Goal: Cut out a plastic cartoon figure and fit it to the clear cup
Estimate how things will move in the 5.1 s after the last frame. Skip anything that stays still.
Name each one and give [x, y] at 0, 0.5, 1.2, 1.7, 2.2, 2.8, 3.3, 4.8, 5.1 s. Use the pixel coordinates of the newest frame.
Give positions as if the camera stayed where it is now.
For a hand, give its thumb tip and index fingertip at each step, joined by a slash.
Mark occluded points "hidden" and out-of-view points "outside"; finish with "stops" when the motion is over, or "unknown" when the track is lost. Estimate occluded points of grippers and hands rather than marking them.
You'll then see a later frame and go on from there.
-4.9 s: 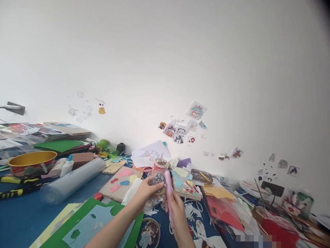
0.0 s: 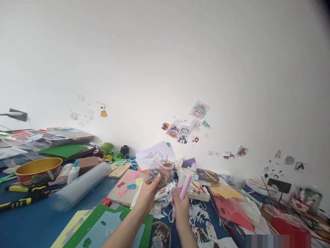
pink mini hair straightener: [181, 193] [189, 192] [187, 189] [181, 189] [180, 189] [189, 192] [181, 194] [177, 192] [178, 192]
round cartoon figure in clear plastic: [157, 178] [169, 186] [169, 190] [168, 194] [168, 195] [170, 191] [166, 180] [167, 186] [167, 187]
left hand: [160, 174]/[160, 168] [168, 182]/[172, 179] [166, 183]/[167, 183] [166, 185]/[167, 185] [167, 186]/[166, 192] [169, 184]/[167, 179] [164, 176]/[164, 178] [159, 176]/[157, 185] [159, 177]/[158, 185]
right hand: [175, 187]/[177, 184] [179, 186]/[183, 183] [179, 189]/[179, 186] [176, 190]/[177, 186] [175, 190]/[176, 186] [180, 187]/[184, 187] [186, 185]/[175, 188] [180, 187]/[174, 185] [180, 187]/[172, 192]

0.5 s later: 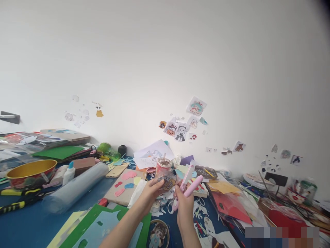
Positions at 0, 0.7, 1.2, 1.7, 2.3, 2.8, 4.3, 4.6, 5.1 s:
pink mini hair straightener: [187, 189] [185, 187] [178, 187] [178, 187] [187, 190] [179, 192] [175, 190] stops
round cartoon figure in clear plastic: [166, 184] [166, 189] [165, 192] [166, 193] [168, 189] [163, 179] [164, 185] [164, 185] [165, 189]
left hand: [165, 180]/[169, 177] [163, 182]/[164, 181] [163, 183]/[164, 184] [164, 184]/[164, 191] [166, 182]/[164, 178] [161, 175]/[162, 177] [156, 174]/[154, 184] [156, 175]/[155, 184] [163, 177]/[164, 180]
right hand: [177, 184]/[180, 181] [176, 187]/[177, 184] [173, 188]/[174, 184] [172, 188]/[173, 184] [178, 185]/[182, 184] [183, 183]/[173, 186] [178, 185]/[172, 183] [178, 185]/[170, 190] [177, 187]/[170, 190]

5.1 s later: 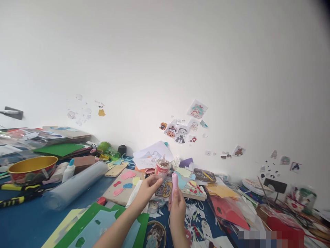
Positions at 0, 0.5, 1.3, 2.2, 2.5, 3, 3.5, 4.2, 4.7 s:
pink mini hair straightener: [174, 190] [174, 190] [176, 187] [175, 183] [175, 184] [175, 186] [176, 187] [174, 194] [173, 193]
round cartoon figure in clear plastic: [163, 189] [162, 187] [160, 182] [168, 200] [168, 200] [168, 203] [167, 201] [157, 202] [157, 203]
left hand: [162, 177]/[163, 181] [160, 175]/[162, 180] [157, 173]/[160, 176] [167, 201]/[176, 183] [170, 207]/[177, 185] [169, 218]/[175, 185] [168, 199]/[174, 184] [156, 183]/[155, 189] [157, 185]/[155, 190]
right hand: [176, 188]/[168, 191] [177, 187]/[167, 194] [174, 189]/[174, 185] [170, 189]/[168, 185] [172, 189]/[170, 185] [173, 190]/[169, 186] [171, 191]/[167, 187] [179, 200]/[177, 198] [176, 205]/[173, 199]

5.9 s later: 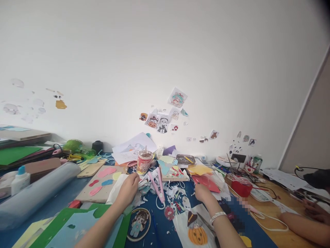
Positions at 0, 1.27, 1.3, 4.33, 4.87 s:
round cartoon figure in clear plastic: [140, 192] [142, 184] [142, 184] hidden hidden
blue hot glue gun: hidden hidden hidden [208, 154] [201, 162]

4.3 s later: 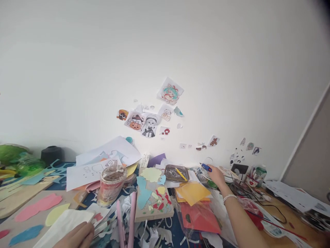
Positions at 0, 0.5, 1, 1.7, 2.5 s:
blue hot glue gun: [207, 167] [198, 180] [195, 182] [190, 187] [208, 185]
right hand: [211, 171]/[207, 165] [200, 185]/[196, 174] [198, 188]/[194, 178] [198, 194]/[188, 184] [213, 175]/[204, 176]

